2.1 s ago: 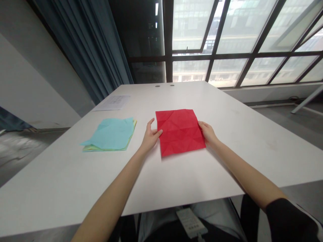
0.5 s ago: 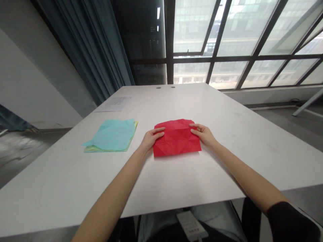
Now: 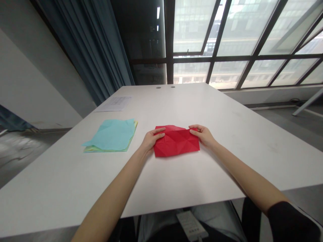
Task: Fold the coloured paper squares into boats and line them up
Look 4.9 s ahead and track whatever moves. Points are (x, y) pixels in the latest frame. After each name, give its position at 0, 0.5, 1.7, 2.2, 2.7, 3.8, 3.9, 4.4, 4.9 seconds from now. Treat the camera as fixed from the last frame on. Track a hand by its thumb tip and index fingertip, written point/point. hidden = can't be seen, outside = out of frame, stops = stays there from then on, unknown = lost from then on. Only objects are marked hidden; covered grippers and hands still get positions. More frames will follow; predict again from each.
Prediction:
red paper square: (176, 141) (176, 139) (182, 140) (182, 132) (178, 134) (179, 142) (180, 144) (176, 139) (178, 140)
left hand: (166, 134)/(165, 128) (167, 140)/(168, 132) (158, 127)/(165, 123) (165, 133)/(163, 121) (164, 130)/(163, 125) (170, 136)/(169, 136) (171, 137)/(170, 137) (168, 133)/(167, 134) (167, 134)/(167, 135)
right hand: (190, 131)/(189, 128) (197, 123)/(189, 125) (194, 127)/(192, 125) (194, 125)/(193, 122) (193, 128)/(192, 124) (190, 129)/(188, 128) stops

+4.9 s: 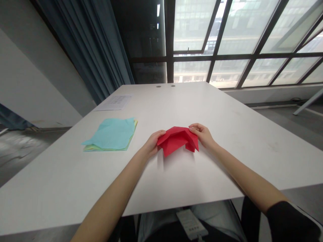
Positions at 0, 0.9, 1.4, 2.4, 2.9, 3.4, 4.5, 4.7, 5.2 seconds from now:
red paper square: (178, 139) (182, 137) (183, 138) (178, 163) (181, 140) (179, 134) (178, 137) stops
left hand: (167, 133)/(167, 134) (160, 138)/(164, 125) (164, 142)/(166, 127) (168, 137)/(166, 140) (153, 124)/(163, 127) (164, 131)/(161, 123) (169, 135)/(168, 129) (170, 135)/(170, 129) (172, 136)/(171, 134)
right hand: (190, 129)/(189, 128) (193, 128)/(194, 128) (194, 129)/(194, 128) (193, 130)/(186, 133) (195, 127)/(193, 125) (195, 126)/(193, 124) (189, 132)/(187, 127) (187, 133)/(185, 128) (184, 136)/(181, 131)

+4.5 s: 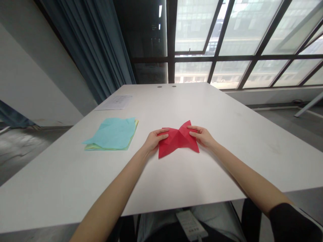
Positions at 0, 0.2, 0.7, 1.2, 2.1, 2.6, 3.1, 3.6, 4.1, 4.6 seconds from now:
red paper square: (179, 138) (179, 137) (180, 138) (180, 139) (179, 137) (179, 136) (180, 135) (178, 141) (180, 149) (180, 148)
left hand: (169, 135)/(169, 130) (171, 136)/(171, 130) (172, 136)/(172, 134) (172, 134)/(167, 128) (169, 135)/(169, 129) (172, 135)/(171, 131) (174, 135)/(173, 132) (177, 138)/(178, 137) (178, 140)/(177, 140) (178, 139)/(176, 139)
right hand: (190, 133)/(187, 128) (188, 133)/(186, 128) (185, 136)/(182, 132) (188, 132)/(187, 128) (190, 132)/(189, 127) (187, 134)/(186, 130) (185, 135)/(185, 133) (185, 135)/(184, 134) (186, 137)/(185, 137) (185, 139)/(184, 139)

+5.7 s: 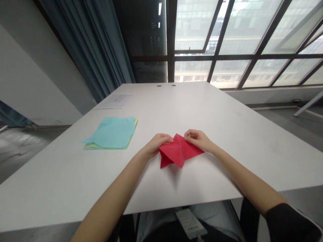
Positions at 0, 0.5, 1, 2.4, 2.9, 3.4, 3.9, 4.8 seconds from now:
red paper square: (178, 149) (173, 143) (183, 138) (179, 135) (178, 138) (177, 139) (178, 136) (180, 138)
left hand: (173, 141)/(172, 142) (170, 134)/(169, 136) (171, 132)/(174, 136) (163, 128)/(161, 130) (164, 128)/(160, 123) (170, 133)/(169, 130) (170, 133)/(168, 131) (173, 134)/(170, 132)
right hand: (185, 139)/(185, 139) (181, 150)/(179, 137) (191, 129)/(189, 132) (192, 131)/(195, 119) (192, 129)/(190, 127) (189, 131)/(187, 128) stops

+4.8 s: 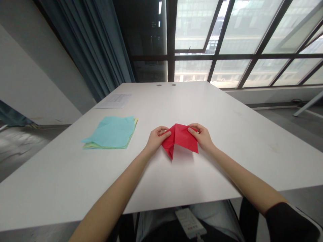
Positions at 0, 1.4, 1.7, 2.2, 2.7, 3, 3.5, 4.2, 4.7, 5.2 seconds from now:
red paper square: (179, 138) (177, 137) (177, 136) (180, 135) (179, 136) (180, 138) (180, 136) (180, 129) (179, 129) (178, 132)
left hand: (172, 133)/(169, 131) (173, 132)/(170, 134) (174, 134)/(172, 135) (172, 136)/(176, 130) (172, 135)/(172, 129) (173, 137)/(176, 131) (174, 136)/(175, 128) (177, 137)/(174, 129) (171, 134)/(171, 126) (171, 134)/(169, 128)
right hand: (188, 129)/(188, 128) (183, 137)/(182, 129) (184, 137)/(182, 135) (186, 132)/(185, 133) (186, 134)/(185, 132) (187, 137)/(184, 124) (189, 136)/(185, 132) (186, 135)/(182, 130) stops

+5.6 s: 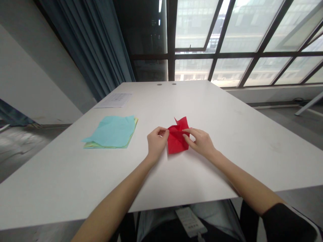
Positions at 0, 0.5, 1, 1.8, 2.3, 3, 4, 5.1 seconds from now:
left hand: (167, 131)/(168, 132) (169, 132)/(170, 132) (170, 129)/(168, 130) (173, 132)/(170, 128) (172, 133)/(174, 130) (179, 142)/(181, 137) (173, 134)/(168, 123) (178, 143)/(177, 135)
right hand: (186, 135)/(182, 132) (185, 137)/(181, 134) (187, 136)/(182, 131) (190, 131)/(187, 123) (190, 131)/(187, 126) (188, 137)/(182, 132) (189, 130)/(189, 124) (185, 136)/(184, 131)

